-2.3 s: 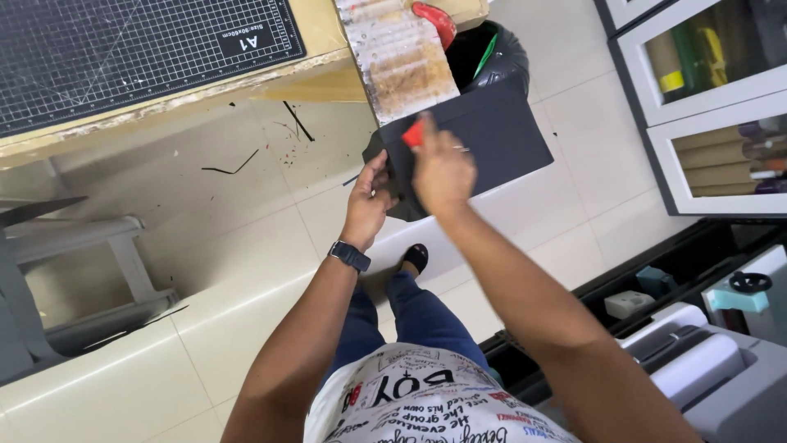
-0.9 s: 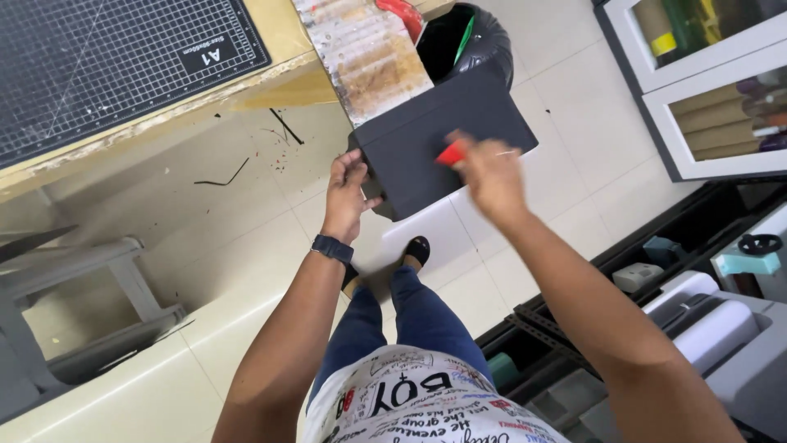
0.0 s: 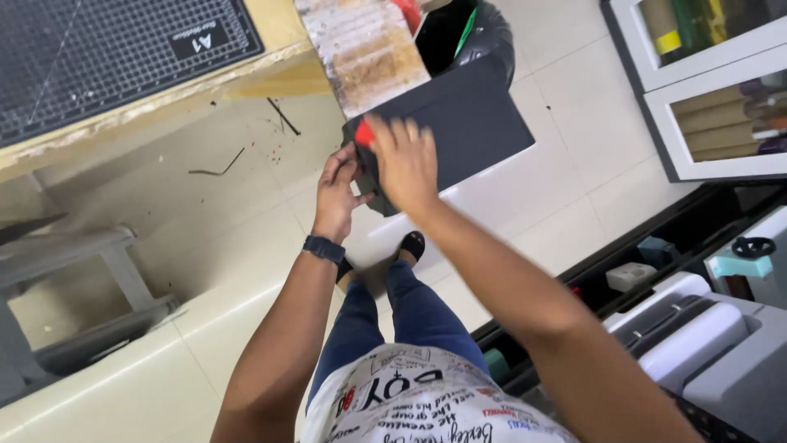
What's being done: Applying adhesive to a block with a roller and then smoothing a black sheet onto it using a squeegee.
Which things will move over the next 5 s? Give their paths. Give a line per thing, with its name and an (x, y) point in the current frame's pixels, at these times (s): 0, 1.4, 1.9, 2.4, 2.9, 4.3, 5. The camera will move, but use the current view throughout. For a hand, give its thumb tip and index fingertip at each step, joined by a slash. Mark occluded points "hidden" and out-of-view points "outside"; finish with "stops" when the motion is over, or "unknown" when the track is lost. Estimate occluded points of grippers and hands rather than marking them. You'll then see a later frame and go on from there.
red squeegee: (365, 133) (289, 375) (242, 424) outside (422, 215) (451, 155) (421, 173)
left hand: (352, 165)/(354, 145) (390, 161)/(407, 151) (387, 162)/(405, 154) (385, 164)/(405, 154) (430, 190)/(423, 160) (422, 192)/(418, 153) (423, 193)/(420, 144)
right hand: (371, 143)/(367, 117) outside/(254, 385) (322, 387)/(280, 406) outside (398, 233)/(393, 205) (457, 166)/(468, 143) (433, 178)/(444, 155)

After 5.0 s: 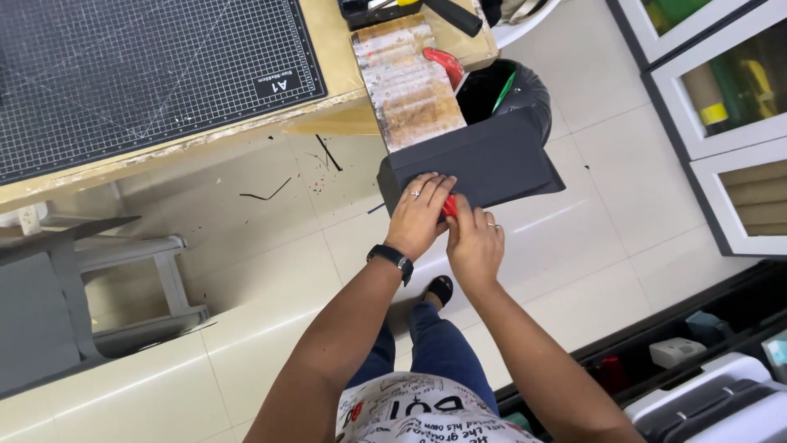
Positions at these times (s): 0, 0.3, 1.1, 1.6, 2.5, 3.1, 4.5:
block covered in black sheet: (471, 162) (468, 166) (470, 162) (472, 163) (398, 186) (406, 180) (410, 178)
red squeegee: (450, 207) (489, 189) (460, 197) (446, 205) (477, 205) (475, 154) (478, 176)
left hand: (450, 225)/(451, 180) (447, 223)/(449, 179) (443, 222)/(446, 176) (439, 221)/(444, 175) (446, 194)/(467, 179) (480, 145)/(475, 147) (465, 206)/(457, 159)
right hand: (461, 213)/(472, 193) (490, 198)/(506, 181) (474, 206)/(487, 187) (456, 218)/(458, 200) (475, 212)/(484, 187) (484, 163)/(485, 158) (485, 171)/(482, 166)

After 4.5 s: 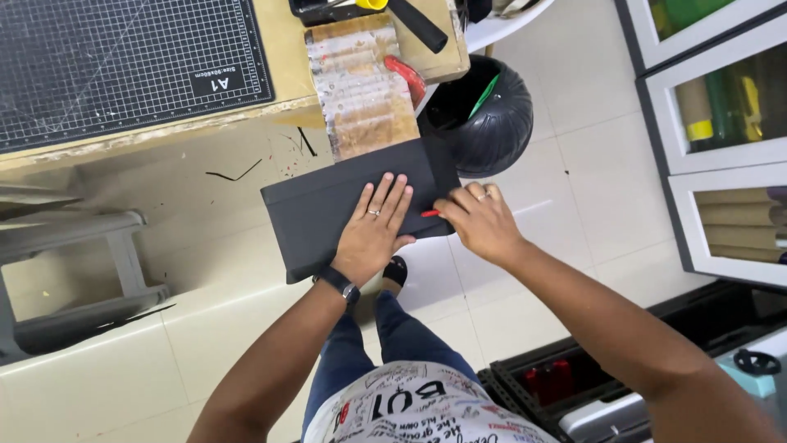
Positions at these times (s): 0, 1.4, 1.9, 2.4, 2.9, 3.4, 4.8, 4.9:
block covered in black sheet: (359, 207) (361, 212) (364, 221) (364, 221) (361, 223) (373, 217) (373, 202) (380, 201)
red squeegee: (432, 213) (415, 169) (415, 175) (369, 188) (394, 184) (454, 166) (378, 219) (457, 207)
left hand: (416, 242)/(411, 191) (413, 239)/(412, 193) (405, 254)/(412, 212) (405, 257)/(411, 219) (406, 256)/(413, 217) (418, 249)/(423, 208) (346, 263)/(295, 211) (346, 262)/(296, 213)
right hand: (439, 209)/(438, 201) (422, 175)/(424, 165) (422, 177)/(424, 166) (376, 192)/(378, 181) (398, 189)/(400, 177) (447, 176)/(457, 146) (385, 232)/(395, 203) (443, 223)/(461, 196)

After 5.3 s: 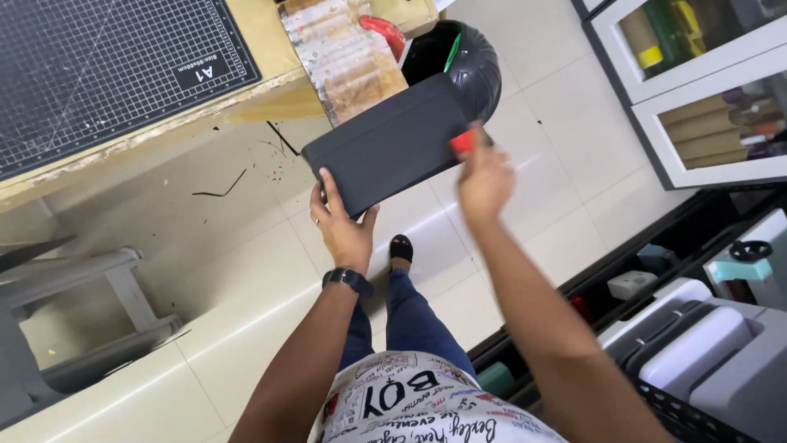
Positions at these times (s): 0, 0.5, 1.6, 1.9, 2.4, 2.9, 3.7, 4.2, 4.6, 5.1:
block covered in black sheet: (391, 145) (395, 138) (391, 145) (362, 161) (363, 171) (365, 163) (369, 160) (371, 161) (422, 127) (414, 131)
red squeegee: (464, 144) (478, 138) (472, 156) (455, 163) (438, 137) (448, 160) (444, 147) (435, 152) (392, 167) (395, 171)
left hand: (375, 213)/(321, 172) (401, 192)/(397, 151) (404, 193)/(395, 157) (421, 146)/(437, 132) (436, 121)/(430, 121) (437, 118)/(432, 120) (425, 182)/(425, 144) (369, 216)/(297, 175) (404, 192)/(332, 156) (393, 194)/(339, 162)
right hand: (461, 163)/(458, 149) (474, 155)/(484, 127) (461, 153)/(464, 139) (454, 172)/(451, 149) (449, 141)/(448, 136) (458, 153)/(455, 150) (450, 141)/(448, 133) (443, 153)/(439, 123) (412, 172)/(411, 138) (412, 177)/(410, 151)

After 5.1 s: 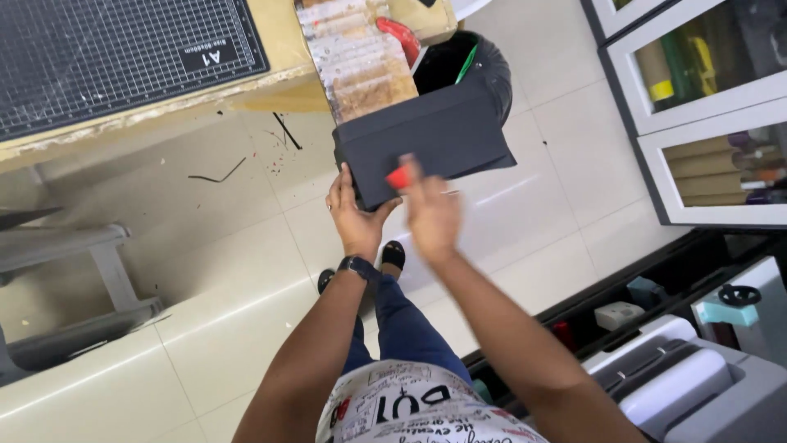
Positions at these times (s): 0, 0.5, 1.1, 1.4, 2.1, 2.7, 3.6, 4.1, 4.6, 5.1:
red squeegee: (398, 178) (473, 150) (368, 196) (410, 176) (489, 121) (348, 138) (391, 167) (364, 134) (347, 142) (400, 132)
right hand: (414, 186)/(416, 160) (466, 172)/(466, 156) (389, 202)/(390, 169) (421, 185)/(432, 156) (471, 136)/(488, 111) (366, 152)/(368, 122) (398, 164)/(395, 154) (377, 140)/(376, 131) (356, 151)/(355, 141) (407, 140)/(407, 107)

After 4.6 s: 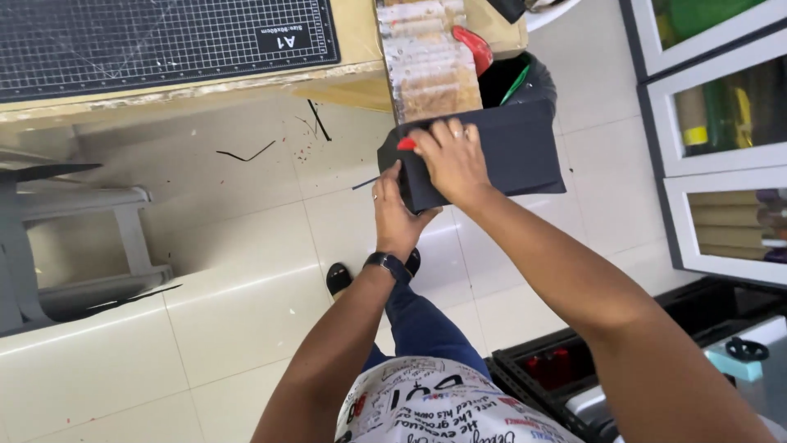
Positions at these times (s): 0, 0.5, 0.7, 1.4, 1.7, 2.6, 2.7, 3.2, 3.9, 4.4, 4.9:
block covered in black sheet: (477, 155) (476, 156) (472, 158) (472, 160) (473, 164) (470, 164) (473, 159) (418, 174) (430, 172) (430, 172) (416, 185)
red squeegee: (407, 145) (460, 142) (477, 138) (518, 135) (460, 175) (559, 168) (581, 165) (484, 196) (484, 115) (435, 60) (439, 67)
left hand: (438, 213)/(399, 162) (437, 211)/(397, 163) (434, 210)/(396, 162) (429, 221)/(394, 164) (410, 215)/(395, 165) (410, 174)/(390, 163) (418, 179)/(392, 163) (455, 199)/(459, 163) (454, 213)/(456, 158) (504, 239)/(521, 199) (429, 188)/(388, 151)
right hand: (415, 155)/(414, 146) (465, 151)/(472, 119) (480, 149)/(500, 117) (500, 149)/(526, 116) (463, 188)/(481, 153) (549, 174)/(574, 157) (572, 173)/(595, 157) (488, 206)/(495, 188) (495, 124)/(488, 100) (464, 62)/(463, 32) (476, 161)/(467, 161)

